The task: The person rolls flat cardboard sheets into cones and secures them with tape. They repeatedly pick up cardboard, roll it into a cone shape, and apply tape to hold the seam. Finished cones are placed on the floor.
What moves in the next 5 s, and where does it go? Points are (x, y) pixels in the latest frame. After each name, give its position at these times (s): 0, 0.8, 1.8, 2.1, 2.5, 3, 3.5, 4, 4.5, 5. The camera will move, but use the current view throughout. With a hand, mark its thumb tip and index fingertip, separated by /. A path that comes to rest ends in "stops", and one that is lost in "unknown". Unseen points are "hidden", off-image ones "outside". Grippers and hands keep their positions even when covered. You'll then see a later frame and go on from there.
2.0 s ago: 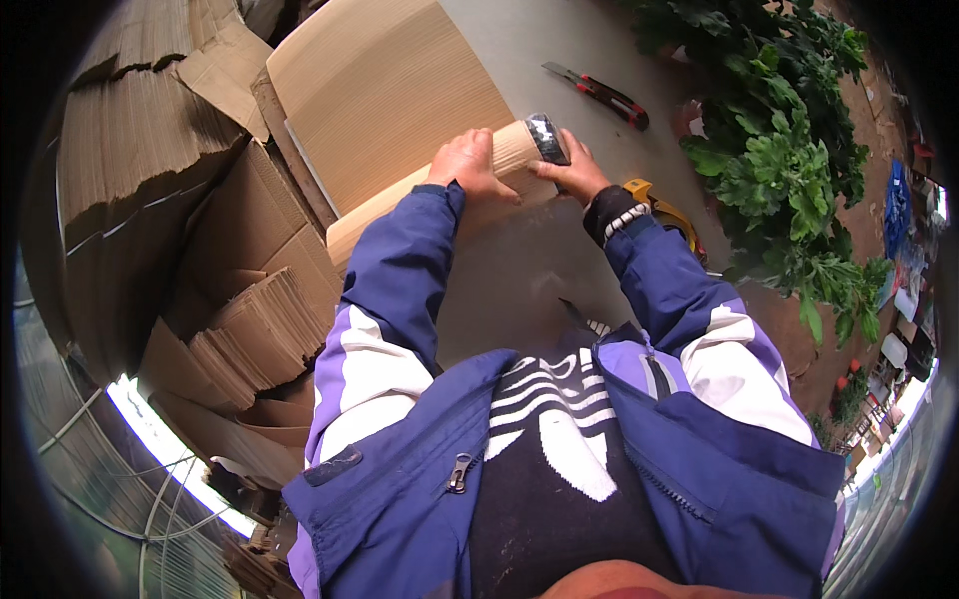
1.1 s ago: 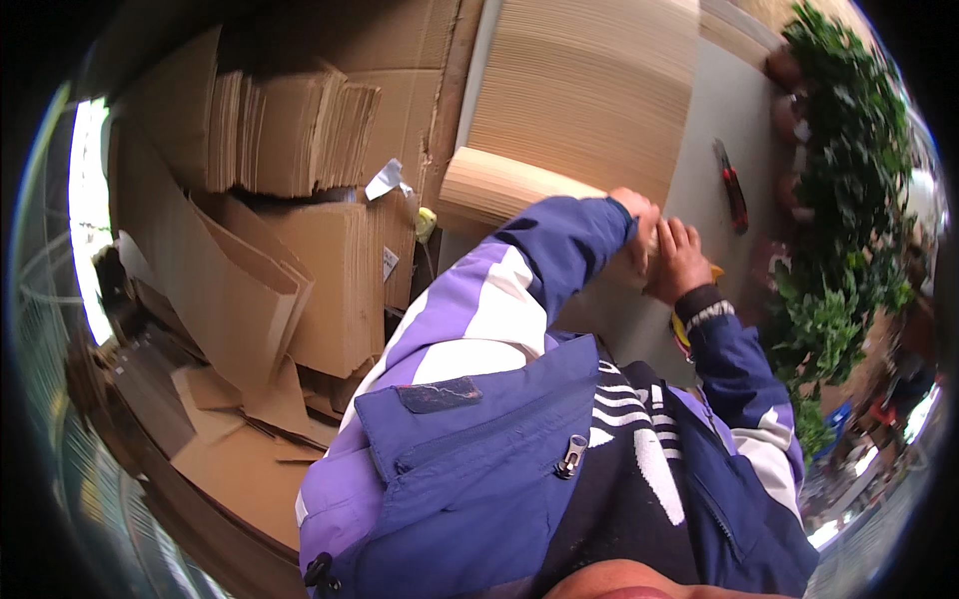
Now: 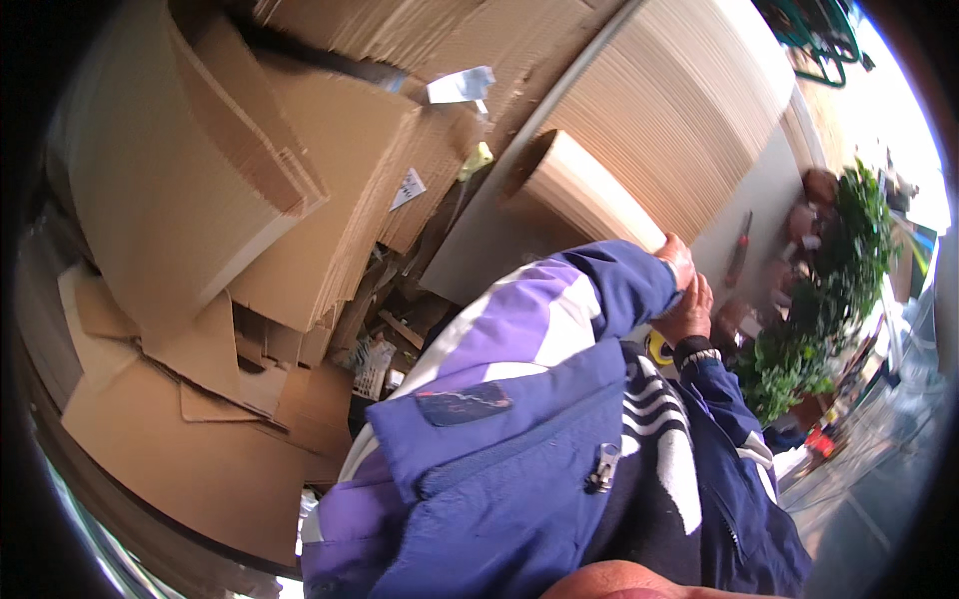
rolled cardboard sleeve with potted plant: (602, 213) (595, 232) (528, 194) (550, 202) (581, 218) (592, 231) (580, 215) (574, 219) (584, 233) (581, 226)
red and black utility knife: (740, 252) (731, 225) (586, 161) (614, 191) (673, 246) (713, 287) (701, 234) (711, 244) stops
flat corrugated cardboard sheet: (682, 105) (682, 105) (682, 105) (682, 105) (682, 105) (682, 105) (682, 105) (713, 105) (696, 142) (734, 161)
left hand: (681, 280)/(678, 268) (607, 288)/(654, 251) (620, 276)/(630, 253) (615, 281)/(626, 260) (612, 287)/(653, 250) (613, 288)/(659, 251) (612, 280)/(652, 254) (608, 282)/(650, 255) (608, 293)/(655, 260) (613, 294)/(656, 254)
right hand: (652, 316)/(694, 271) (713, 230)/(730, 236) (582, 162)/(558, 137) (608, 188)/(588, 169) (666, 250)/(652, 219) (713, 292)/(703, 272) (660, 204)/(684, 206) (671, 219)/(669, 218) (667, 207)/(660, 202) (693, 189)/(681, 186)

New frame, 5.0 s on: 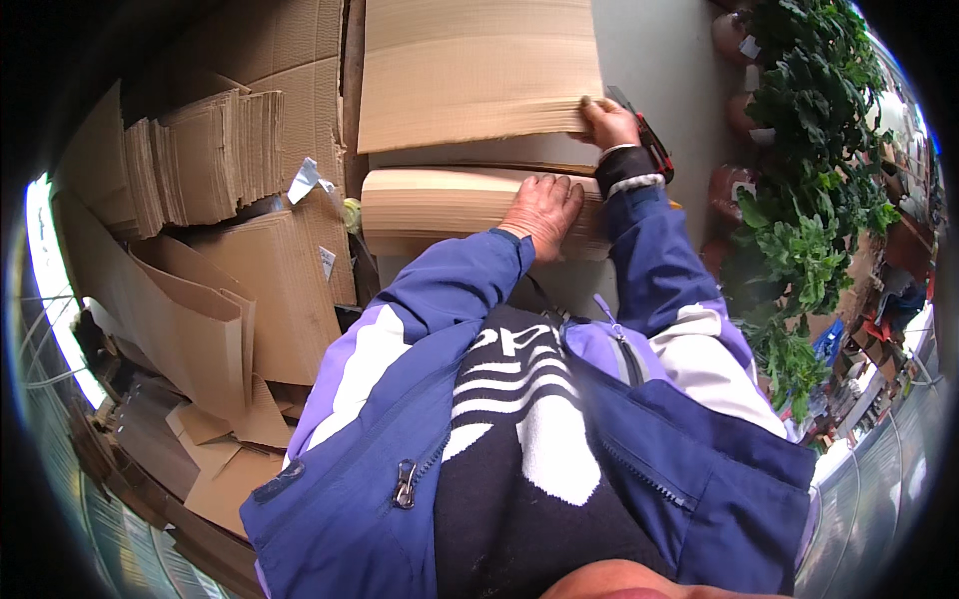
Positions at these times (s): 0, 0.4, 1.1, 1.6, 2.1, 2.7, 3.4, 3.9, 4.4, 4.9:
rolled cardboard sleeve with potted plant: (479, 210) (491, 212) (522, 221) (512, 237) (498, 249) (525, 238) (588, 181) (566, 160) (489, 225) (516, 257)
flat corrugated cardboard sheet: (479, 57) outside stops
left hand: (560, 253)/(578, 188) (557, 251)/(578, 189) (578, 175)/(580, 171) (566, 249)/(582, 196) (557, 269)/(593, 232) (549, 245)/(577, 204) (588, 206)/(618, 178) (586, 188)/(609, 162) (540, 182)/(547, 145) (552, 229)/(556, 180)
right hand: (580, 95)/(575, 101) (611, 163)/(629, 131) (587, 262)/(583, 192) (578, 249)/(582, 211) (575, 267)/(593, 249) (562, 375)/(567, 363) (566, 382)/(568, 374) (559, 384)/(560, 376) (573, 346)/(579, 331) (593, 214)/(607, 197)

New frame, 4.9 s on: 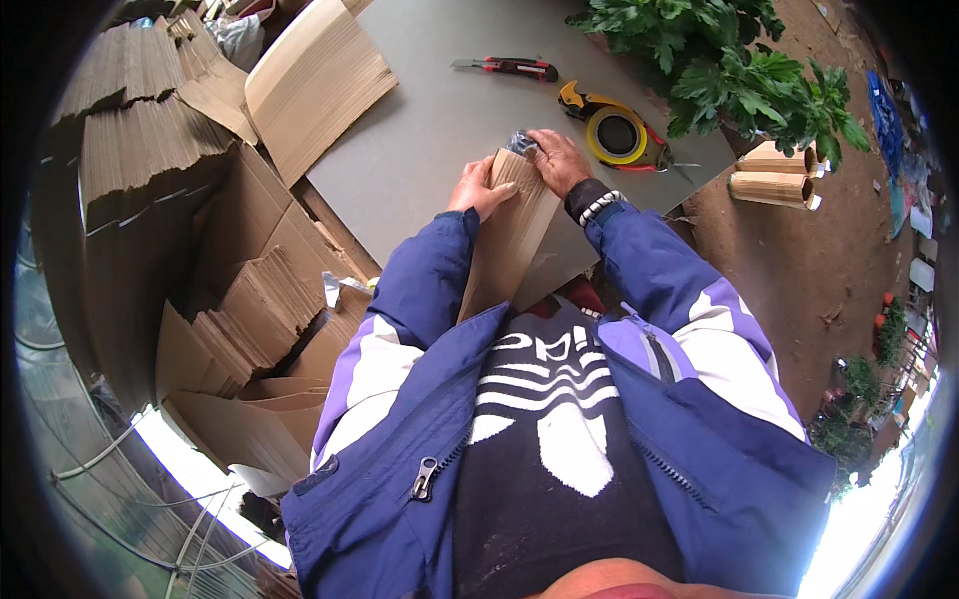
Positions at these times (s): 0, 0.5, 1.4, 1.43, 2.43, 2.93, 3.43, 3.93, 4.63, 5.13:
rolled cardboard sleeve with potted plant: (506, 232) (514, 237) (522, 234) (527, 234) (488, 233) (482, 206) (484, 161) (547, 281) (566, 286) (525, 282)
left hand: (513, 189)/(491, 155) (521, 197)/(494, 165) (533, 205)/(505, 163) (536, 209)/(510, 165) (559, 250)/(576, 209) (554, 267)/(552, 247) (527, 224)/(524, 210) (523, 201)/(542, 209) (660, 276)/(648, 221) (568, 206)/(559, 188)
right hand: (527, 152)/(529, 131) (523, 150)/(528, 136) (549, 145)/(556, 137) (558, 152)/(562, 146) (578, 257)/(579, 194) (576, 229)/(573, 167) (580, 238)/(594, 172) (585, 238)/(594, 187) (582, 239)/(596, 191) (582, 238)/(589, 185)

